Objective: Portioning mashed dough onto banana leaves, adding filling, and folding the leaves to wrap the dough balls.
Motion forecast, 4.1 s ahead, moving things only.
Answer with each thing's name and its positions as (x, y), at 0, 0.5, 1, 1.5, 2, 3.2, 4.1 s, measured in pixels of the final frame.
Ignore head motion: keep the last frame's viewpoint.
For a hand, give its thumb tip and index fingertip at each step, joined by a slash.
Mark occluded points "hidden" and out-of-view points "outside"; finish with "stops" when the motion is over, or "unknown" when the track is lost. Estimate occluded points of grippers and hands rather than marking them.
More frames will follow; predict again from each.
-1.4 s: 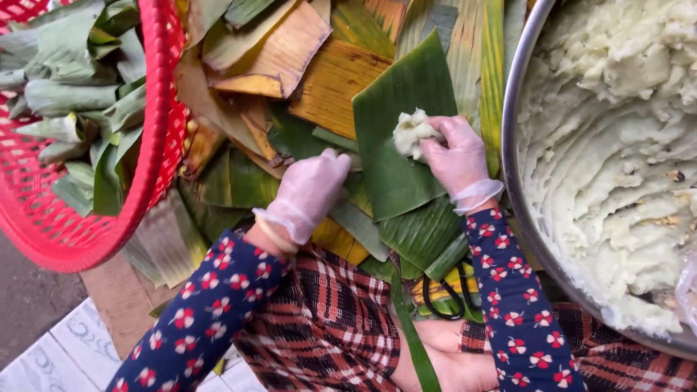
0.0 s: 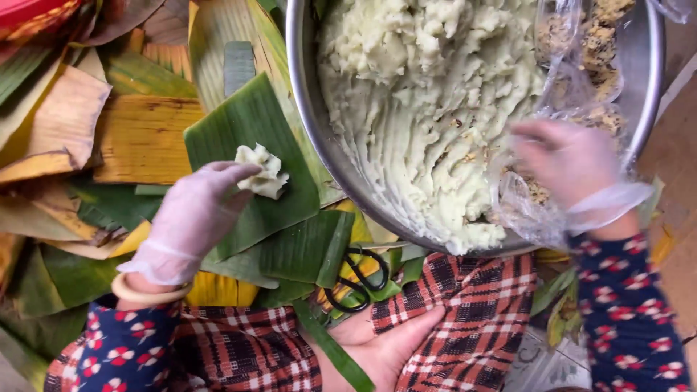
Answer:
left hand: (251, 191)/(262, 168) (229, 188)/(241, 178) (236, 172)/(237, 156) (248, 175)/(250, 149) (265, 162)/(253, 154) (180, 154)/(197, 156) (250, 182)/(234, 183)
right hand: (494, 153)/(496, 124) (530, 181)/(506, 166) unknown

